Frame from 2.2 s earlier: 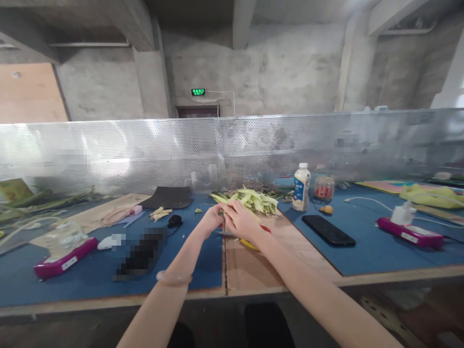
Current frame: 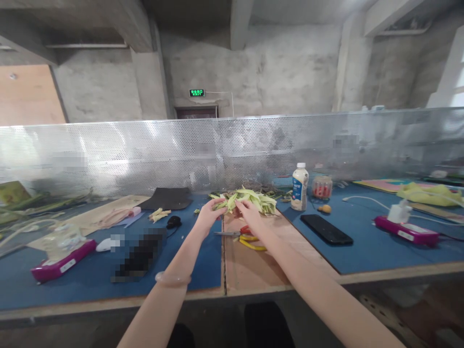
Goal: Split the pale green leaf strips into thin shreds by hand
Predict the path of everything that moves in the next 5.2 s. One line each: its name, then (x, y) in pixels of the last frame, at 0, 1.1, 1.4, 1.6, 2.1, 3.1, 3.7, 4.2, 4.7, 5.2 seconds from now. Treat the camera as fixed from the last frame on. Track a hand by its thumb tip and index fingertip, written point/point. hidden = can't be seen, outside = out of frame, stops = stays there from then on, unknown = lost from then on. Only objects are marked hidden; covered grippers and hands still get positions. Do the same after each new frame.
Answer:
left hand: (228, 209)/(226, 200) (216, 202)/(226, 198) (216, 201)/(225, 199) (217, 202)/(225, 199) (217, 203)/(226, 201) (221, 202)/(224, 203) (220, 207)/(223, 206) (218, 215)/(225, 202) (218, 213)/(222, 199) (224, 206)/(227, 199)
right hand: (236, 201)/(234, 207) (238, 199)/(237, 203) (240, 197)/(239, 204) (243, 196)/(242, 202) (239, 198)/(236, 202) (243, 199)/(242, 203) (245, 198)/(244, 206) (245, 201)/(246, 209) (246, 199)/(246, 205) (243, 199)/(245, 205)

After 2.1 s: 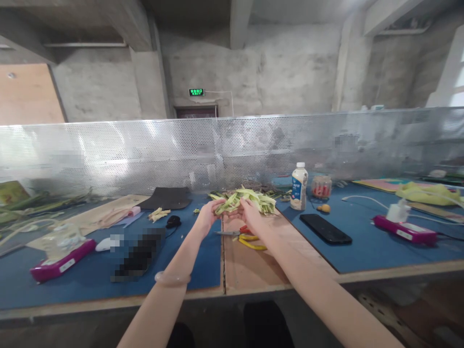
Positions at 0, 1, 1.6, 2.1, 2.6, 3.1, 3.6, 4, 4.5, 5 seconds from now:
left hand: (217, 203)/(226, 201) (220, 202)/(223, 202) (220, 207)/(222, 205) (218, 215)/(225, 202) (217, 212)/(222, 198) (224, 205)/(226, 199) (231, 215)/(235, 213) (232, 211)/(234, 210) (232, 213)/(233, 216) (225, 208)/(225, 213)
right hand: (239, 198)/(235, 201) (242, 198)/(241, 202) (244, 198)/(244, 205) (244, 201)/(245, 209) (246, 199)/(245, 205) (243, 199)/(244, 204) (242, 198)/(241, 201) (244, 198)/(244, 201) (245, 198)/(242, 198) (245, 197)/(243, 204)

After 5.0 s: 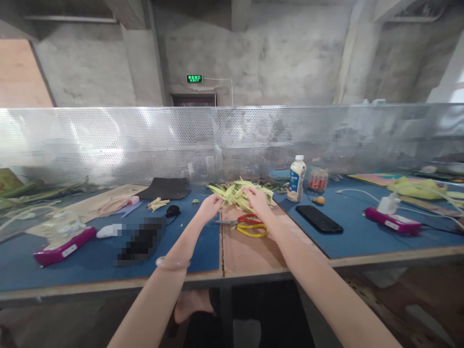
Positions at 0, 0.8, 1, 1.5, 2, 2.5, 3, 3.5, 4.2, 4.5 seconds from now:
pale green leaf strip: hidden hidden hidden hidden hidden hidden hidden (226, 191) (233, 207) (228, 205)
left hand: (224, 199)/(223, 203) (229, 203)/(227, 206) (230, 203)/(228, 205) (233, 205)/(234, 209) (234, 209)/(234, 214) (229, 201)/(230, 206) (225, 203)/(226, 201) (217, 196)/(219, 192) (214, 194)/(216, 193) (221, 194)/(223, 200)
right hand: (244, 188)/(242, 195) (233, 200)/(230, 201) (233, 200)/(231, 200) (233, 199)/(229, 198) (234, 196)/(232, 196) (236, 194)/(234, 202) (234, 196)/(233, 203) (237, 193)/(235, 201) (235, 199)/(235, 204) (232, 202)/(232, 206)

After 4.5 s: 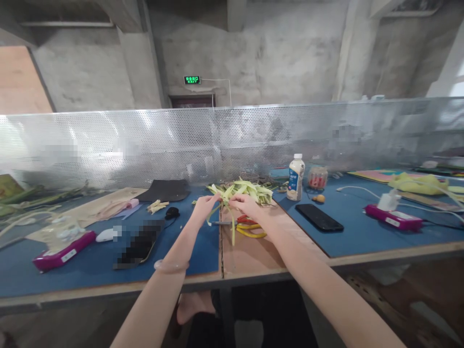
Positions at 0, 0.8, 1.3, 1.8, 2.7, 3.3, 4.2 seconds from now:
pale green leaf strip: (227, 206) (221, 201) (222, 202) (222, 199) (226, 200) (227, 199) (221, 197)
left hand: (219, 195)/(222, 200) (222, 197)/(223, 199) (223, 195)/(222, 198) (219, 193)/(219, 196) (229, 205)/(227, 200) (229, 201)/(228, 199) (224, 195)/(222, 200)
right hand: (230, 203)/(231, 206) (223, 205)/(224, 199) (225, 203)/(227, 202) (231, 198)/(227, 198) (236, 193)/(234, 196) (235, 193)/(233, 196) (224, 203)/(224, 201)

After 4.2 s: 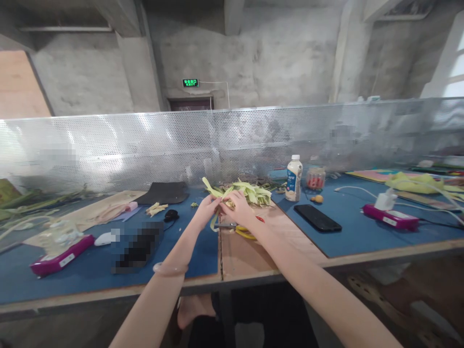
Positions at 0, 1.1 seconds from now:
left hand: (223, 197)/(221, 202) (215, 192)/(213, 196)

